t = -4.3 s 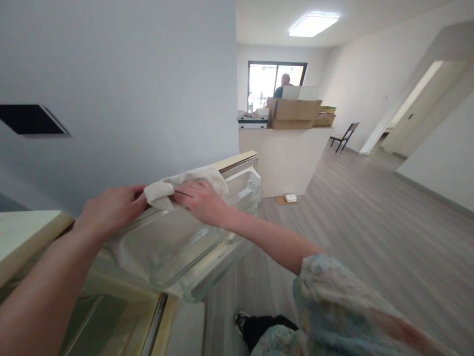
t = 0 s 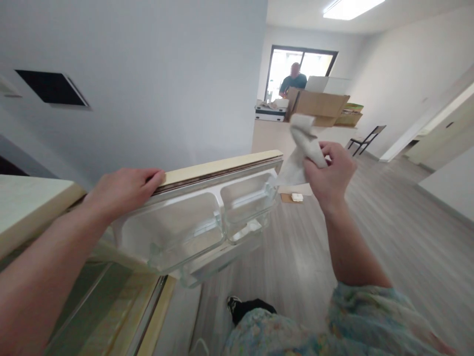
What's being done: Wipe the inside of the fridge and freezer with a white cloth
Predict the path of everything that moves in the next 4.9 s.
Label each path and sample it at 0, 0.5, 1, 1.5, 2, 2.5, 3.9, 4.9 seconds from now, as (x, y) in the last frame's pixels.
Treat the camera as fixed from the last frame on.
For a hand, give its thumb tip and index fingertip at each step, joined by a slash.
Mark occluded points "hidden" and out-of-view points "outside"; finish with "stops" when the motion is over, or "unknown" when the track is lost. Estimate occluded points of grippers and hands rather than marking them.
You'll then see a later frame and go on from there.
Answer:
white cloth: (302, 150) (235, 200) (242, 199) (250, 209) (250, 214) (198, 203) (187, 215) (179, 242)
right hand: (306, 158)/(304, 154) (235, 205)/(233, 207) (232, 219)/(238, 223) (225, 226)/(232, 227) (255, 230)/(250, 219) (202, 199)/(197, 200) (191, 217)/(192, 218) (182, 266)/(176, 264)

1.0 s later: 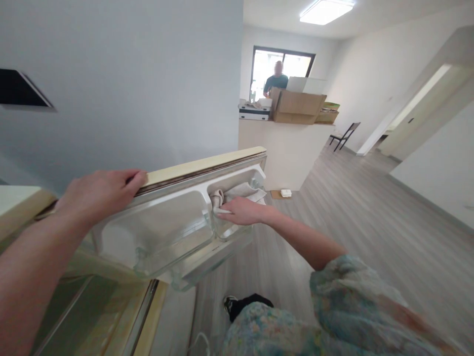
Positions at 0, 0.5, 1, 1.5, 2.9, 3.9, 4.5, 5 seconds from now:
white cloth: (230, 196) (238, 205) (238, 210) (184, 203) (173, 216) (167, 245) (243, 236) (238, 214)
right hand: (220, 215)/(227, 219) (213, 223)/(221, 224) (244, 225)/(239, 215) (188, 198)/(183, 200) (178, 217)/(179, 219) (171, 268)/(165, 267) (250, 226)/(247, 224) (239, 192)/(236, 194)

